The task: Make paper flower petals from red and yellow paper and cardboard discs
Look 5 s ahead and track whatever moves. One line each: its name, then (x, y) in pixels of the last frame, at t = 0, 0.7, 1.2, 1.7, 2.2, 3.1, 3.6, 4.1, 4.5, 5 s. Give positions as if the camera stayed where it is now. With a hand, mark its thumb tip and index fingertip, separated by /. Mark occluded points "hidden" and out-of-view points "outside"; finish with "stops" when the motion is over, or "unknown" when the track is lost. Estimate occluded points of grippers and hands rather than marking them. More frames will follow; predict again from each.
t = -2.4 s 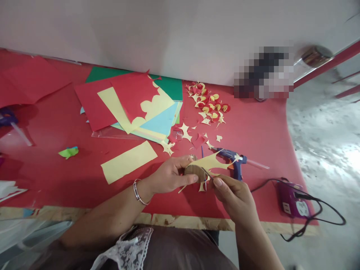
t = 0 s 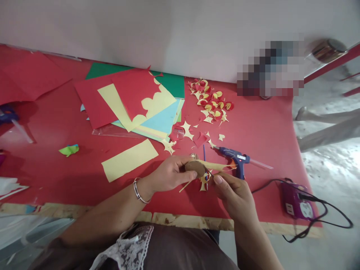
large cardboard disc: (195, 169) (196, 170) (197, 171) (196, 171) (196, 169) (194, 172) (193, 174) (192, 176) (188, 166) (176, 154)
small metal snips: (210, 173) (211, 174) (211, 175) (210, 174) (211, 174) (209, 176) (209, 177) (207, 179) (211, 176) (217, 171)
scalloped yellow paper scrap: (212, 166) (213, 165) (214, 167) (213, 168) (213, 169) (210, 172) (209, 174) (206, 174) (200, 161) (202, 164)
left hand: (201, 174)/(198, 176) (205, 178)/(200, 178) (202, 176)/(199, 178) (201, 179)/(198, 180) (202, 176)/(200, 174) (197, 181)/(197, 177) (193, 183)/(194, 180) (190, 184)/(191, 182) (189, 174)/(192, 169) (174, 147)/(173, 144)
right hand: (214, 175)/(210, 190) (216, 175)/(210, 191) (215, 176)/(210, 191) (212, 176)/(209, 190) (214, 176)/(210, 190) (212, 179)/(208, 192) (211, 179)/(208, 192) (208, 179)/(205, 190) (217, 173)/(212, 183) (215, 175)/(215, 183)

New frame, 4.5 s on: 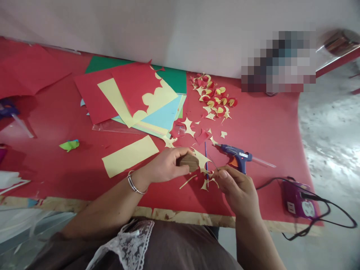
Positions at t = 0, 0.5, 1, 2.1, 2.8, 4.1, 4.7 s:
large cardboard disc: (189, 163) (177, 150) (175, 152) (175, 152) (175, 152) hidden hidden
small cardboard disc: (195, 155) (195, 155) (195, 155) (200, 155) (188, 133) (202, 162) (203, 161)
small metal snips: (211, 173) (219, 168) (217, 171) (217, 156) (226, 159) (214, 157) (214, 157)
scalloped yellow paper scrap: (201, 158) (203, 161) (203, 161) (203, 161) (211, 159) (199, 172) (199, 171)
left hand: (190, 170)/(193, 166) (175, 143)/(174, 141) (154, 161)/(154, 161) (195, 154)/(195, 152) (182, 134)/(181, 134) (200, 156)/(194, 162) (201, 159)/(195, 152)
right hand: (218, 170)/(213, 180) (216, 172)/(216, 181) (210, 175)/(215, 179) (214, 163)/(214, 164) (220, 166)/(220, 169) (206, 164)/(207, 170) (207, 165)/(208, 170)

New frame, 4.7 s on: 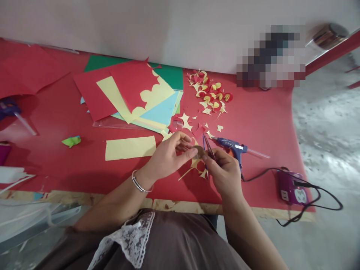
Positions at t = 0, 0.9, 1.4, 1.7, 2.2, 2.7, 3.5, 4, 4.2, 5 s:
small cardboard disc: (199, 151) (196, 154) (196, 154) (196, 152) (197, 156) (198, 152) (194, 151) (191, 147) (194, 150) (194, 154)
small metal snips: (209, 149) (202, 150) (201, 149) (206, 149) (211, 148) (216, 144) (210, 145) (202, 153) stops
scalloped yellow paper scrap: (196, 161) (190, 160) (189, 159) (192, 161) (191, 159) (192, 148) (184, 141) (180, 136) (182, 137) (185, 138)
left hand: (197, 149)/(192, 144) (196, 148)/(194, 137) (198, 151)/(192, 132) (195, 155)/(195, 132) (191, 145)/(188, 129) (202, 158)/(195, 156) (198, 148)/(188, 160) (193, 145)/(182, 157) (196, 148)/(182, 159) (197, 151)/(191, 160)
right hand: (203, 156)/(205, 161) (194, 158)/(199, 149) (195, 159)/(199, 149) (199, 157)/(202, 152) (202, 154)/(204, 159) (204, 150)/(204, 155) (200, 150)/(200, 155) (205, 157)/(199, 168) (207, 156)/(201, 168) (207, 158)/(205, 174)

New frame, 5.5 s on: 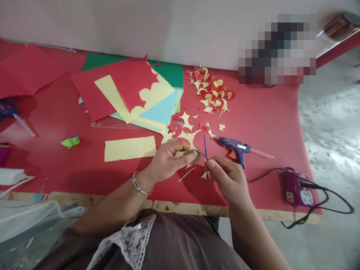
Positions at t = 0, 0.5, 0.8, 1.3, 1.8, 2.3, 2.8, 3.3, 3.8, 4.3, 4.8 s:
small cardboard disc: (193, 157) (194, 157) (195, 158) (193, 151) (182, 140) (182, 144) (186, 145) stops
small metal snips: (204, 157) (205, 156) (207, 154) (209, 152) (199, 140) (197, 145) (198, 146) stops
scalloped yellow paper scrap: (188, 138) (189, 139) (191, 141) (194, 136) (186, 128) (191, 129) (195, 131) (194, 130) hidden hidden hidden
left hand: (198, 155)/(185, 163) (203, 156)/(190, 165) (202, 158)/(193, 163) (196, 152)/(196, 151) (187, 139)/(184, 136) (190, 143)/(192, 143) (194, 148)/(193, 147) (194, 147)/(193, 147) (191, 148)/(191, 149) (191, 149)/(186, 152) (194, 149)/(183, 155)
right hand: (207, 160)/(207, 175) (208, 160)/(208, 176) (200, 158)/(203, 165) (199, 153)/(201, 160) (199, 144)/(200, 153) (198, 147)/(197, 156) (198, 149)/(198, 158) (198, 149)/(200, 160) stops

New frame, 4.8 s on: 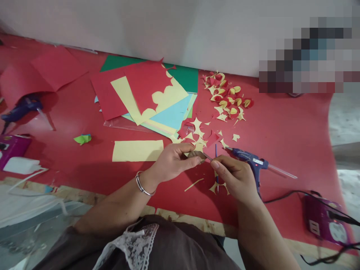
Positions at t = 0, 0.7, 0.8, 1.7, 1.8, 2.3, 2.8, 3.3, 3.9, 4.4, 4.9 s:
small metal snips: (209, 158) (208, 158) (208, 158) (221, 156) (220, 155) (208, 154) (211, 157) (209, 157) (215, 157) (218, 157) (210, 155)
left hand: (206, 160)/(193, 165) (203, 162)/(196, 163) (203, 161)/(196, 162) (213, 161)/(207, 164) (209, 156)/(204, 159) (202, 150)/(193, 158) (206, 157)/(197, 163) (205, 157)/(193, 163) (213, 164)/(187, 168) (208, 160)/(203, 161) (205, 153)/(199, 155)
right hand: (211, 161)/(211, 172) (210, 161)/(214, 173) (211, 160)/(214, 173) (208, 158)/(211, 166) (209, 159)/(210, 165) (210, 158)/(210, 170) (210, 159)/(212, 174) (209, 159)/(215, 175) (204, 159)/(209, 165) (207, 157)/(210, 164) (210, 158)/(208, 168)

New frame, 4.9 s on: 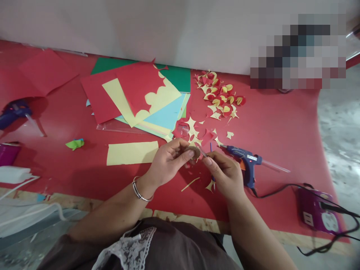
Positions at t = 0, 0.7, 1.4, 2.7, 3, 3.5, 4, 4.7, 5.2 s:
small cardboard disc: (192, 152) (195, 154) (193, 154) (187, 156) (191, 162) (187, 167) (168, 174) stops
small metal snips: (204, 154) (203, 155) (203, 155) (199, 156) (210, 154) (207, 152) (201, 154) (196, 155) (195, 155)
rectangular yellow paper strip: (133, 153) (133, 153) (133, 153) (133, 153) (133, 153) (133, 153) (112, 155) (134, 156) (134, 156)
left hand: (198, 153)/(193, 154) (198, 155)/(195, 157) (198, 154)/(196, 157) (195, 158)/(191, 159) (199, 160)/(193, 159) (194, 164)/(183, 174) (162, 155)/(151, 164) (162, 171)/(160, 168) (154, 178)/(158, 172)
right hand: (203, 157)/(203, 167) (203, 158)/(206, 171) (203, 158)/(205, 170) (200, 159)/(205, 171) (208, 155)/(213, 168) (205, 155)/(215, 167) (197, 158)/(211, 167) (195, 160)/(205, 163) (196, 162)/(204, 160)

